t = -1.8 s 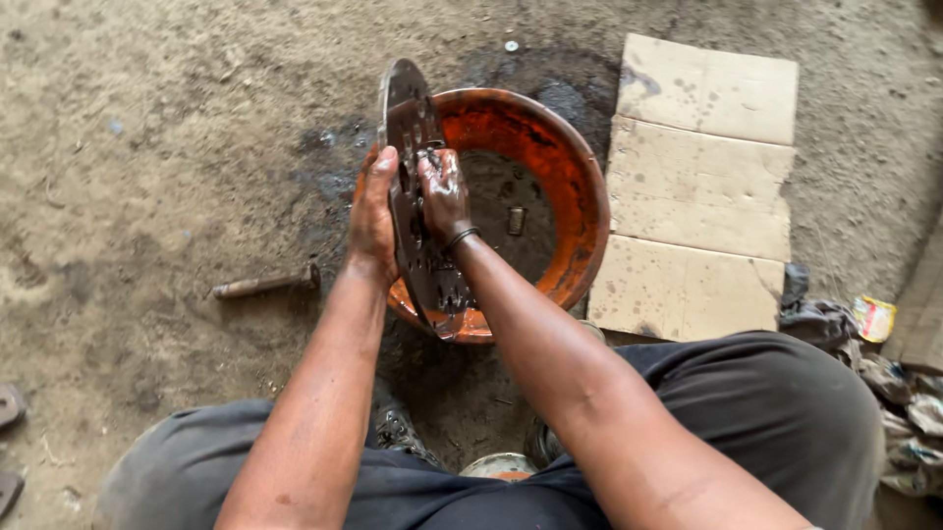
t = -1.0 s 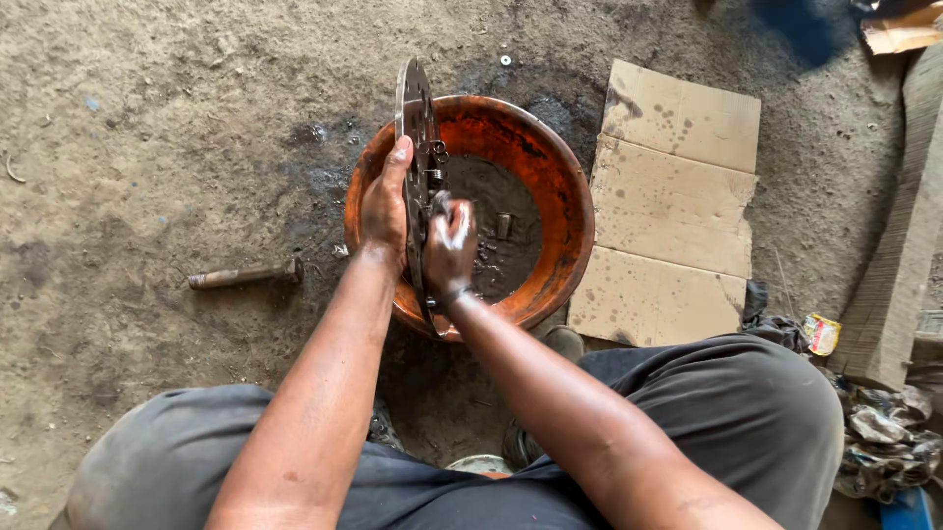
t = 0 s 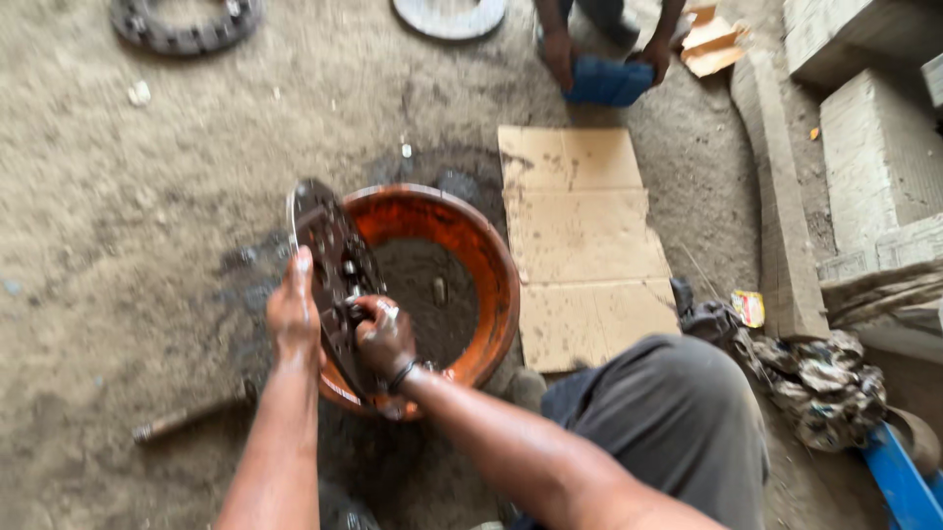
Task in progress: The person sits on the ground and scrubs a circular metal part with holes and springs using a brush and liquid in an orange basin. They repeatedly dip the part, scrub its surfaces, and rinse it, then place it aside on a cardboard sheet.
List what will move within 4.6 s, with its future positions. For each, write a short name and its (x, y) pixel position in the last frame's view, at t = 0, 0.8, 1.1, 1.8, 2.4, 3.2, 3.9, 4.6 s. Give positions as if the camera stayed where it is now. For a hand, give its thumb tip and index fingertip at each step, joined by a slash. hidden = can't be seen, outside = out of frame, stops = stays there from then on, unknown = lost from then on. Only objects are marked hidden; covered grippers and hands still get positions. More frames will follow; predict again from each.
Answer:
small dark oily scrubbing rag: (358, 312) (351, 301) (363, 317) (352, 323) (356, 309) (355, 309) (367, 316) (400, 318)
left hand: (297, 255)/(318, 256) (314, 289)/(324, 276) (317, 285)/(330, 274) (308, 277)/(329, 286) (314, 280)/(336, 283) (318, 275)/(337, 273) (318, 280)/(333, 273) (322, 282)/(341, 288)
right hand: (367, 321)/(355, 300) (359, 321)/(354, 300) (370, 323)/(362, 306) (353, 329)/(350, 304) (366, 328)/(353, 299) (365, 319)/(360, 302) (367, 321)/(366, 307) (418, 287)/(420, 288)

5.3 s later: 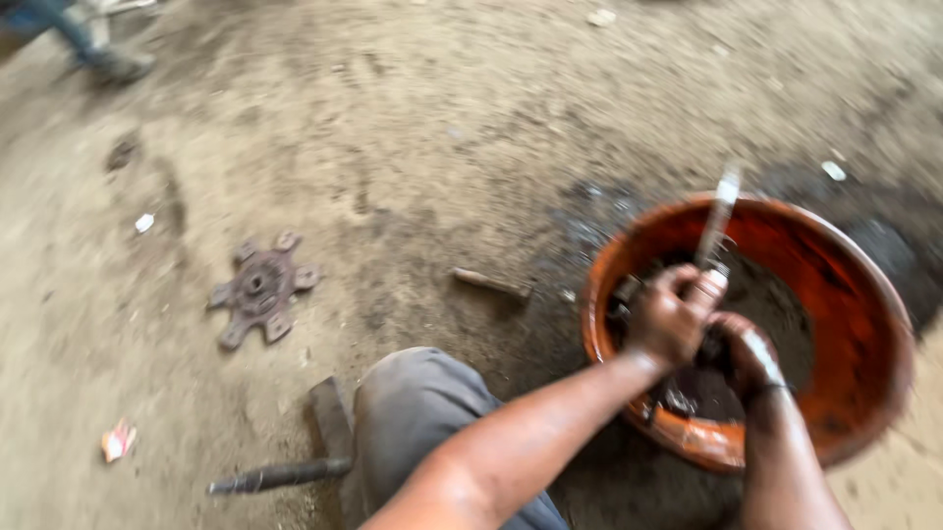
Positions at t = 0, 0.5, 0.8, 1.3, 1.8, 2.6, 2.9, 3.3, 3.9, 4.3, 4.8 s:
round metal clutch plate with holes and springs: (707, 265) (712, 275) (719, 308) (749, 305) (772, 349) (735, 329) (739, 315) (746, 298) (752, 306) (752, 311) (769, 300)
small dark oily scrubbing rag: (713, 346) hidden hidden hidden hidden hidden (756, 420) (735, 407) (704, 389) (733, 374) (718, 360)
left hand: (709, 277)/(702, 284) (734, 288)/(704, 280) (744, 314)/(719, 315) (776, 304)/(735, 301) (812, 328)/(764, 323) (826, 368)/(773, 325) (800, 340)/(759, 308) (768, 309)/(754, 294) (738, 293)/(731, 287) (746, 289)/(742, 283) (746, 292)/(742, 294)
right hand: (728, 320)/(717, 320) (740, 307)/(734, 306) (787, 328)/(777, 324) (746, 308)/(735, 306) (800, 314)/(786, 311) (730, 393)/(726, 395) (713, 403)/(716, 406) (709, 389)/(716, 387) (703, 385)/(710, 381) (733, 366)/(739, 368) (688, 384)/(690, 385)

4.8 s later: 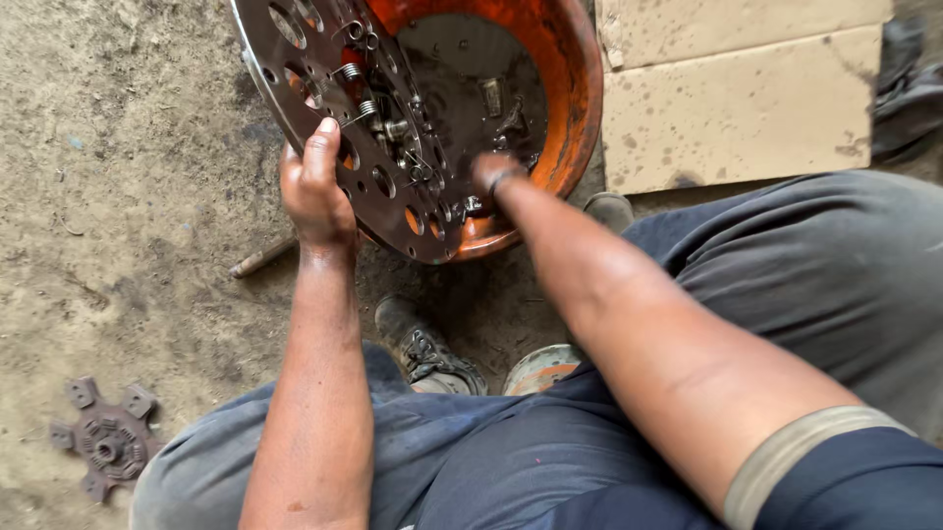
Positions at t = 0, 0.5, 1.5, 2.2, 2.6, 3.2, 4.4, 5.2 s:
round metal clutch plate with holes and springs: (357, 110) (362, 103) (329, 104) (330, 111) (358, 128) (356, 124) (360, 134) (349, 133)
small dark oily scrubbing rag: (459, 149) (453, 142) (358, 147) (362, 150) (396, 150) (380, 140) (398, 158) (388, 162)
left hand: (326, 127)/(335, 126) (322, 128)/(337, 125) (321, 122)/(336, 110) (303, 109)/(317, 89) (319, 115)/(328, 87) (330, 115)/(345, 99) (329, 120)/(344, 105) (327, 120)/(346, 113)
right hand: (474, 178)/(481, 173) (451, 133)/(457, 141) (357, 159)/(367, 151) (370, 171)/(379, 149) (386, 158)/(397, 170) (388, 164)/(380, 143) (399, 186)/(392, 179) (396, 181)/(388, 177)

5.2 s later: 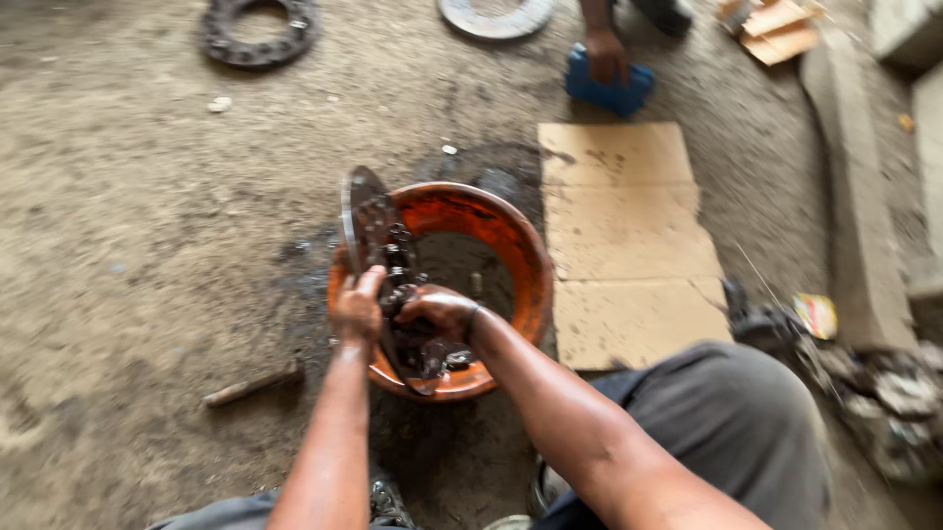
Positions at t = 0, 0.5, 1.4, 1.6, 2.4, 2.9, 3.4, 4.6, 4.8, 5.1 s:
round metal clutch plate with holes and springs: (383, 277) (396, 282) (410, 269) (406, 268) (395, 264) (391, 282) (392, 279) (384, 278) (383, 273) (391, 278)
small dark oily scrubbing rag: (399, 305) (413, 306) (468, 267) (493, 284) (464, 340) (448, 372) (415, 346) (415, 332) (405, 320) (413, 331)
left hand: (375, 264)/(384, 265) (395, 262)/(400, 264) (418, 257)/(414, 260) (413, 258)/(416, 262) (410, 267)/(403, 271) (377, 286)/(382, 279) (371, 282)/(378, 283) (366, 278)/(371, 273) (367, 275)/(373, 273) (375, 283)/(381, 279)
right hand: (401, 319)/(396, 316) (412, 318)/(412, 299) (468, 270)/(467, 276) (484, 285)/(486, 288) (473, 349)/(472, 343) (466, 378)/(463, 368) (411, 349)/(421, 347) (430, 303)/(431, 313) (409, 321)/(411, 319) (419, 319)/(417, 326)

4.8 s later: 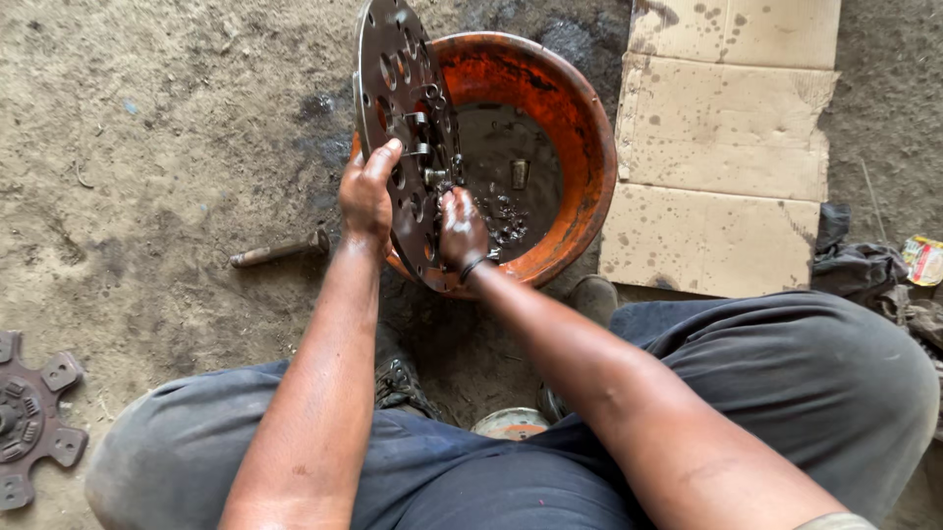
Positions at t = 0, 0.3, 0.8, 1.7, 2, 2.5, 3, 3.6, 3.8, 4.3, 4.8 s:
round metal clutch plate with holes and springs: (413, 144) (422, 151) (420, 156) (425, 154) (424, 175) (443, 165) (441, 159) (416, 160) (416, 160) (391, 149) (405, 150)
small dark oily scrubbing rag: (446, 196) (454, 210) (525, 214) (510, 233) (512, 233) (515, 221) (470, 226) (451, 178) (440, 175) (425, 180) (432, 186)
left hand: (391, 148)/(401, 143) (402, 158)/(411, 151) (396, 156)/(403, 150) (433, 206)/(450, 204) (397, 162)/(434, 182) (418, 151)/(409, 144) (410, 134)/(412, 161) (374, 171)/(399, 160) (382, 165)/(405, 156) (389, 179)/(410, 170) (393, 173)/(422, 173)
right hand: (450, 198)/(453, 195) (461, 198)/(460, 204) (531, 214)/(536, 209) (517, 239)/(514, 231) (516, 243)/(514, 231) (518, 225)/(518, 224) (471, 208)/(469, 217) (441, 163)/(441, 179) (447, 158)/(443, 185) (428, 192)/(434, 170) (435, 186)/(433, 184)

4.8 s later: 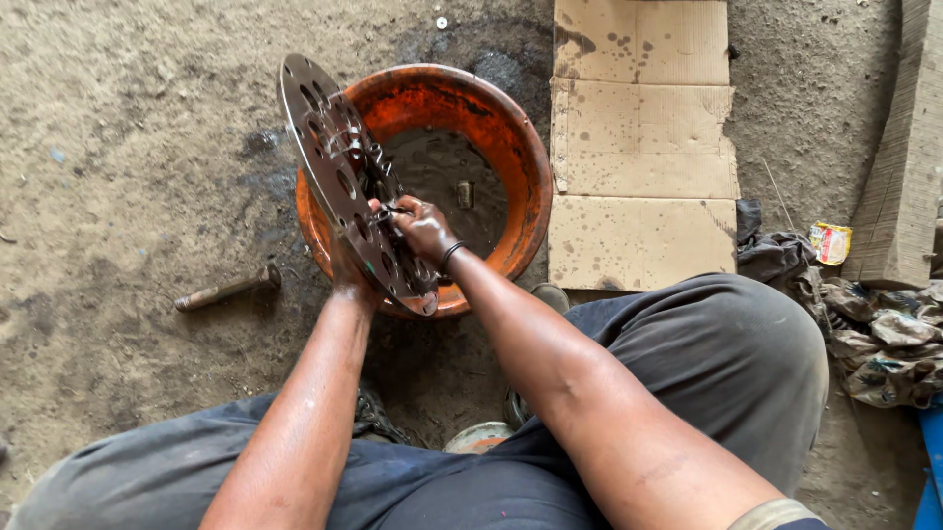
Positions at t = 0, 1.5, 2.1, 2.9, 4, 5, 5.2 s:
round metal clutch plate with holes and springs: (358, 184) (364, 205) (368, 194) (371, 206) stops
small dark oily scrubbing rag: (389, 215) (455, 265) (458, 260) (395, 240) (344, 200) (349, 206) (340, 199)
left hand: (347, 207)/(376, 205) (370, 199)/(384, 202) (322, 182)/(345, 185) (289, 174)/(340, 155) (287, 172)/(336, 158) (285, 187)/(337, 172) (285, 181)/(343, 173)
right hand: (392, 216)/(390, 214) (461, 281)/(458, 239) (461, 254)/(462, 253) (396, 230)/(401, 235) (337, 207)/(351, 217) (350, 209)/(359, 216) (338, 203)/(345, 215)

